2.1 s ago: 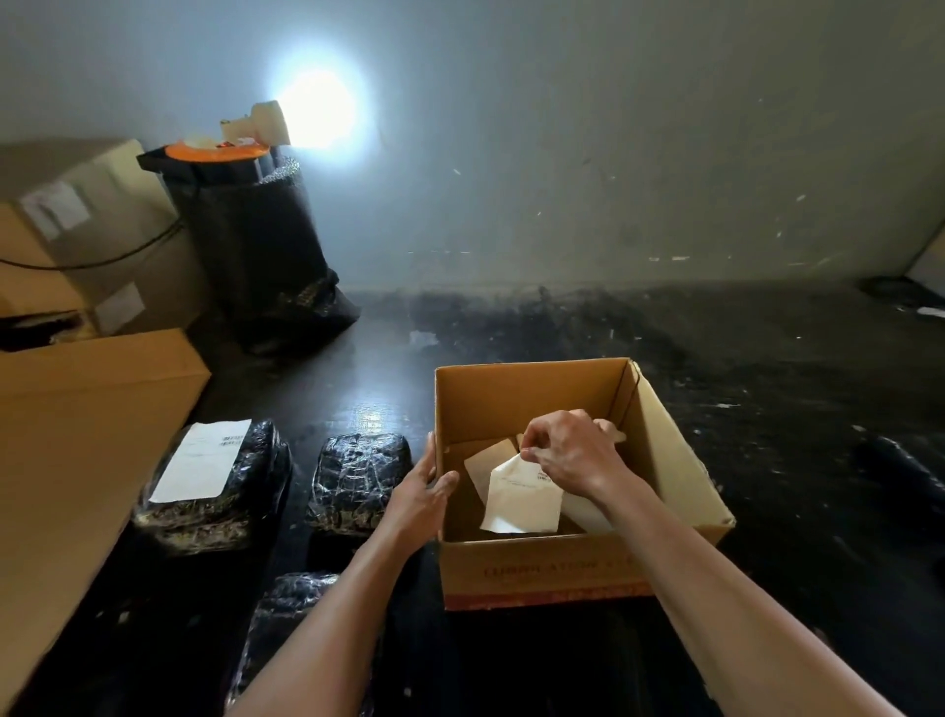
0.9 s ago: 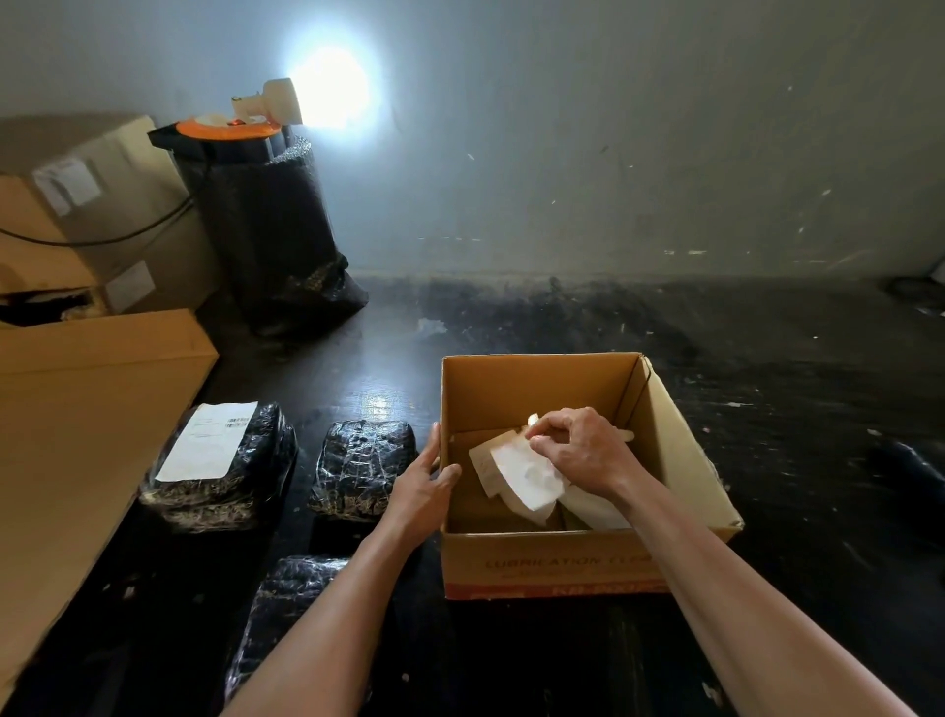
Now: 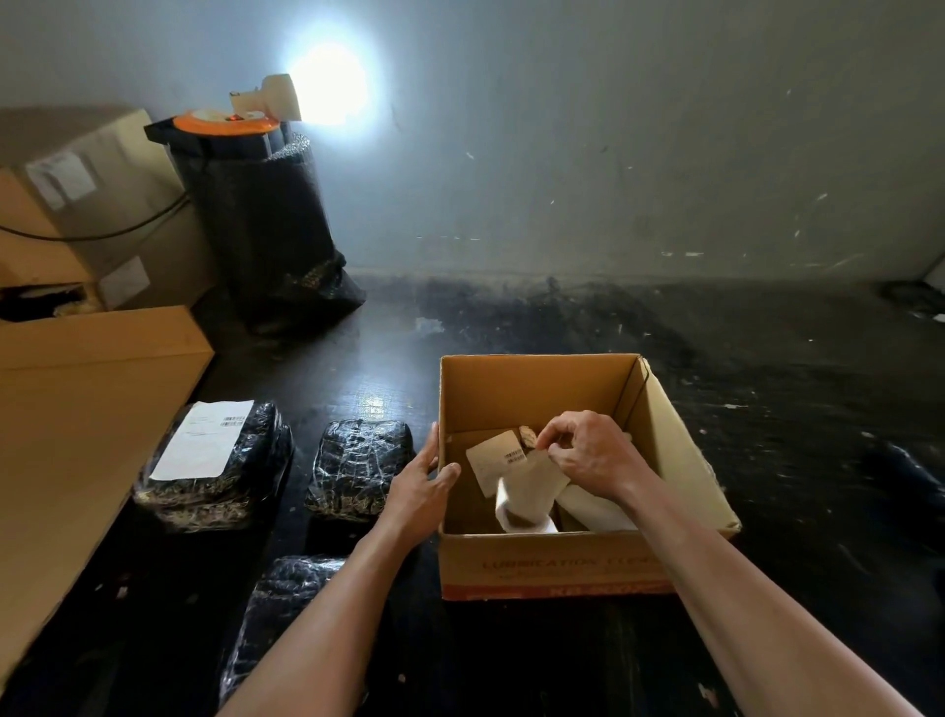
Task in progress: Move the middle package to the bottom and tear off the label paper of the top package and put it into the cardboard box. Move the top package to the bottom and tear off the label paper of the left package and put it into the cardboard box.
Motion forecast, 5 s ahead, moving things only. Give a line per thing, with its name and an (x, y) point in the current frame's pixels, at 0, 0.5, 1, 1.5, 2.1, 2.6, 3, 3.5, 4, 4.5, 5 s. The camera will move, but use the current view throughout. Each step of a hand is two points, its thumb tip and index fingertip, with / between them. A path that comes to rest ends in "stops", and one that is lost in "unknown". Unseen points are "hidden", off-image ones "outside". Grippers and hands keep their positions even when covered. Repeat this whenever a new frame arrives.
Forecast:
black plastic-wrapped package: (359, 467) (359, 467) (359, 467) (366, 466) (383, 480) (382, 482) (361, 507) (340, 610) (340, 597) (340, 604) (352, 643)
left hand: (452, 461)/(435, 416) (455, 452)/(437, 421) (411, 450)/(393, 448) (330, 487)/(313, 453) (345, 514)/(314, 440) (334, 520)/(307, 445) (281, 579)/(265, 473) outside/(220, 589) outside/(218, 595) (193, 621)/(176, 558) (136, 498)/(131, 463)
right hand: (548, 443)/(538, 444) (527, 450)/(527, 431) (438, 450)/(446, 430) (355, 479)/(377, 453) (358, 517)/(411, 442) (355, 523)/(412, 450) (313, 571)/(388, 478) outside/(368, 590) outside/(362, 592) (268, 632)/(332, 539) (196, 481)/(226, 445)

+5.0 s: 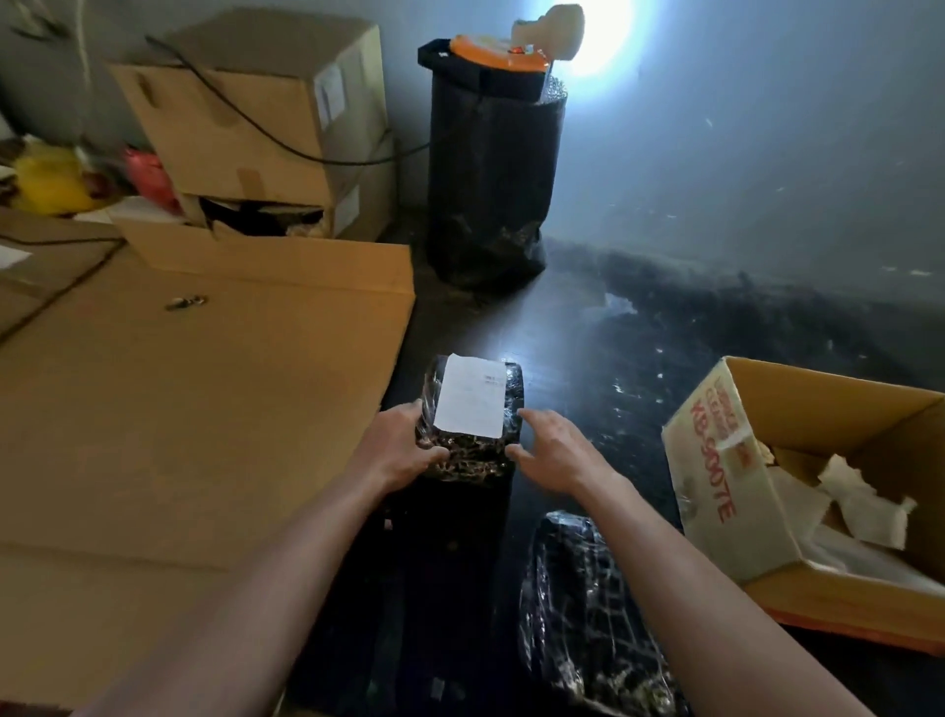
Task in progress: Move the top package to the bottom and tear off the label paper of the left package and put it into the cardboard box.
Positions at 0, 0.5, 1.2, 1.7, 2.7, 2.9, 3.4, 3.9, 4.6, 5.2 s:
white paper label: (472, 396) (472, 396) (470, 398) (470, 399) (462, 400) (461, 400) (457, 395) (458, 393) (479, 356) (558, 406)
left hand: (450, 449)/(431, 411) (469, 450)/(421, 378) (472, 440)/(420, 377) (473, 439)/(422, 379) (472, 449)/(423, 381) (472, 451)/(423, 380) (472, 450)/(423, 378) (472, 450)/(424, 378) (474, 451)/(426, 377) (496, 385)/(477, 350)
right hand: (509, 445)/(520, 411) (483, 385)/(493, 379) (476, 363)/(470, 360) (472, 368)/(470, 364) (465, 374)/(467, 370) (468, 375)/(469, 372) (462, 369)/(464, 366) (466, 370)/(467, 365) (499, 343)/(496, 339) (566, 380)/(571, 385)

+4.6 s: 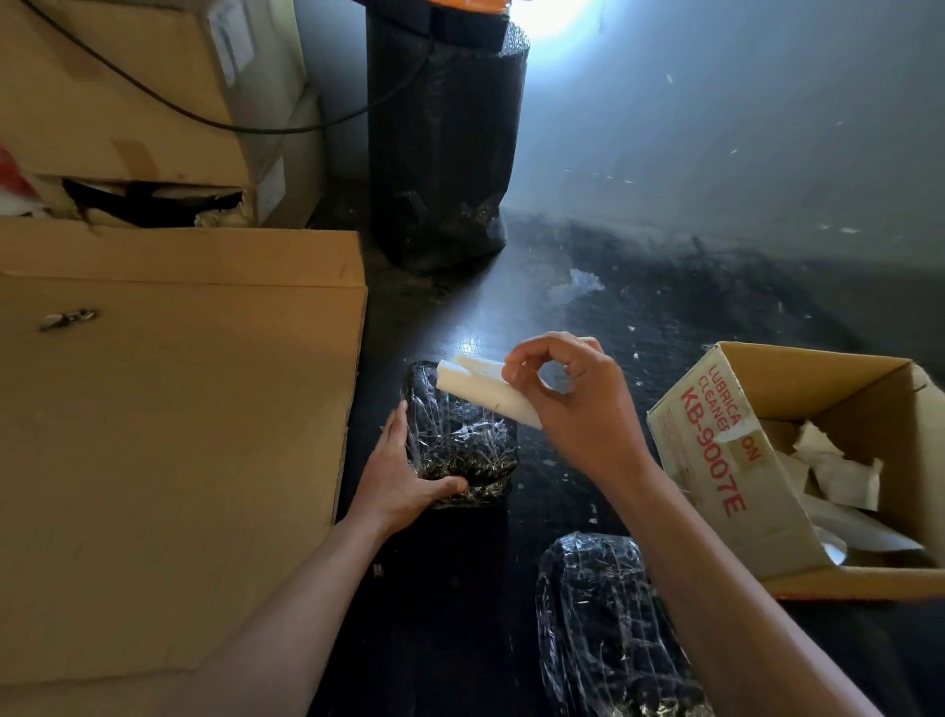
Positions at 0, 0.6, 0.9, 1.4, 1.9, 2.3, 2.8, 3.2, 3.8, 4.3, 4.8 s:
white paper label: (487, 390) (584, 439) (733, 435) (912, 465) (846, 456) (827, 466) (819, 498) (819, 498) hidden hidden hidden
left hand: (474, 483)/(403, 397) (501, 413)/(469, 369) (611, 381)/(578, 333) (834, 432)/(793, 398) (813, 461)/(793, 399) (810, 448)/(784, 390) (801, 449)/(756, 400) (816, 448)/(759, 401) (668, 428)/(623, 403) (474, 427)/(439, 418) (442, 439)/(400, 389)
right hand: (510, 371)/(507, 367) (592, 409)/(595, 412) (741, 404)/(742, 400) (912, 434)/(915, 429) (845, 448)/(862, 446) (835, 451)/(843, 448) (831, 448)/(833, 448) (837, 447)/(833, 447) (725, 431)/(719, 419) (546, 446)/(558, 437) (487, 470)/(500, 418)

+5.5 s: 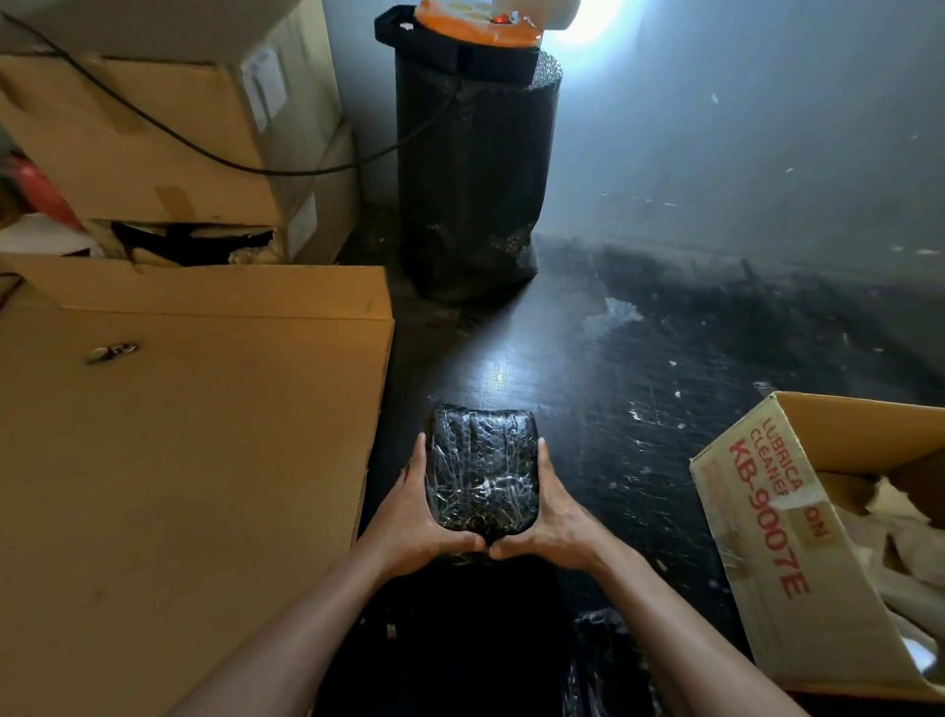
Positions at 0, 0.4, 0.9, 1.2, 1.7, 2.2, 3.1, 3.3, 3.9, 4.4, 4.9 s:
black plastic-wrapped package: (481, 472) (473, 485) (442, 610) (438, 690) (442, 710) outside stops
left hand: (490, 542)/(420, 426) (480, 581)/(408, 436) outside/(366, 559) outside/(369, 641) outside/(367, 679) outside/(364, 648) (479, 567)/(423, 461) (476, 559)/(420, 460) (482, 555)/(418, 458) stops
right hand: (489, 557)/(545, 434) (481, 588)/(547, 449) outside/(532, 578) outside/(531, 665) outside/(529, 694) outside/(518, 653) (495, 499)/(507, 478) (493, 467)/(502, 452) (492, 445)/(483, 446) (475, 441)/(475, 437) (476, 445)/(473, 444)

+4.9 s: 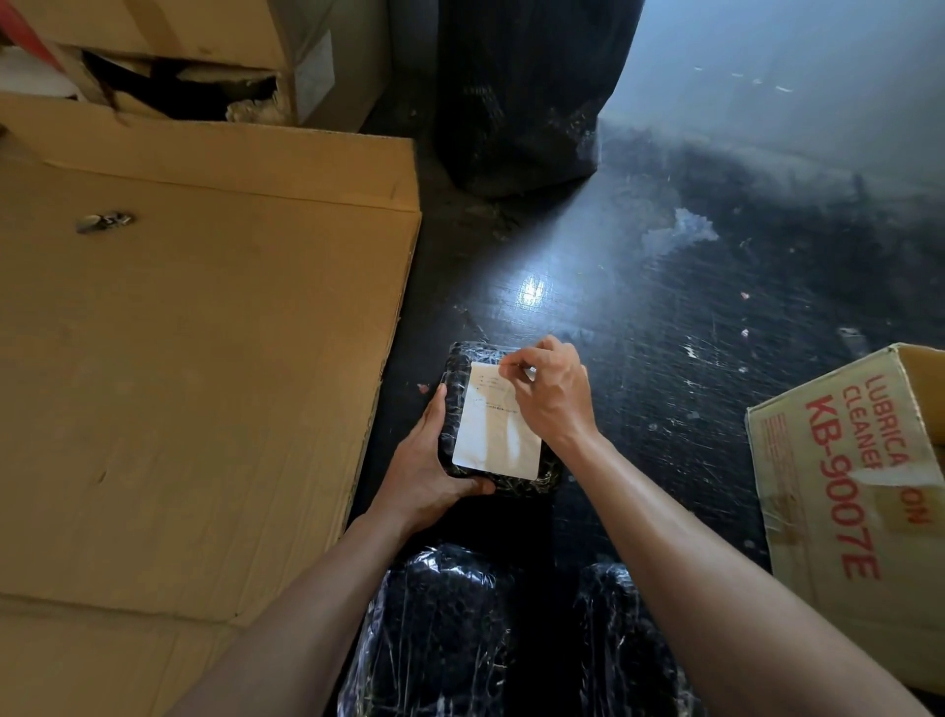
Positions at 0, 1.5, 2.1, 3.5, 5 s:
white paper label: (499, 420) (498, 440) (500, 450) (539, 439) outside
left hand: (502, 490)/(442, 381) (506, 495)/(441, 383) (502, 494)/(442, 381) (477, 460)/(441, 375) outside
right hand: (506, 370)/(502, 368) (518, 397)/(514, 393) (515, 416)/(512, 405) (600, 404)/(600, 377) outside

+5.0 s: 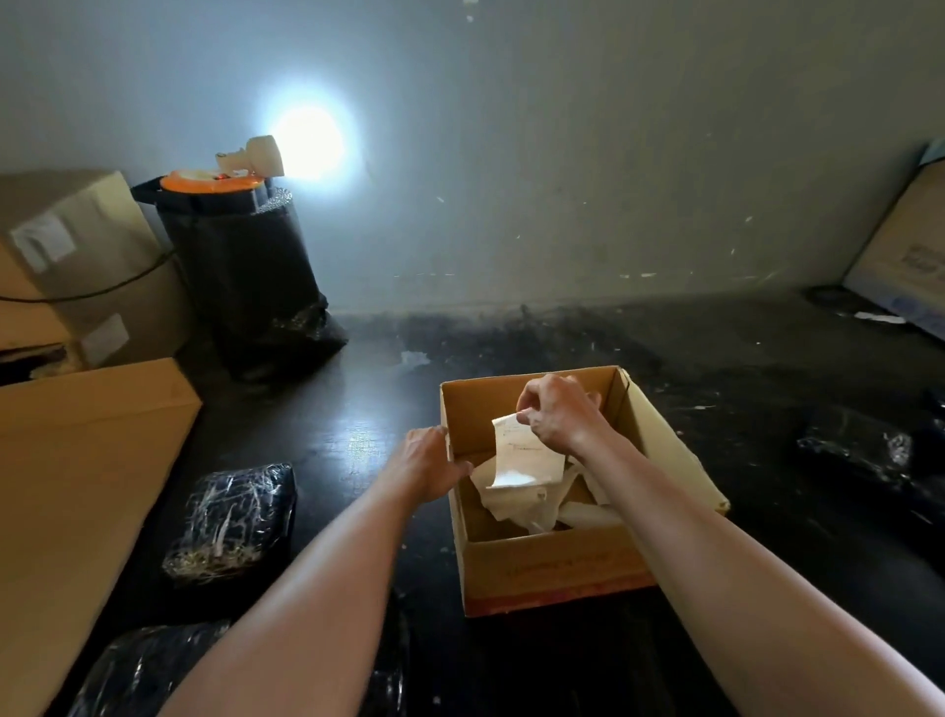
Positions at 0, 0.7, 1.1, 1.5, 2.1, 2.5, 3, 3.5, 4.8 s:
white paper label: (526, 451) (517, 471) (517, 471) (519, 475) (561, 474) stops
left hand: (474, 457)/(457, 428) (469, 456)/(446, 420) (470, 454)/(445, 420) (469, 456)/(444, 423) (474, 453)/(444, 423) (436, 461)/(406, 445) (280, 494)/(259, 496) (203, 525)/(182, 513) (175, 555)/(158, 483)
right hand: (517, 409)/(519, 410) (517, 435)/(520, 434) (518, 447)/(524, 441) (526, 440)/(525, 439) (526, 434)/(520, 426) (471, 442)/(475, 427) (324, 468)/(345, 448) (242, 518)/(271, 503) (190, 552)/(264, 461)

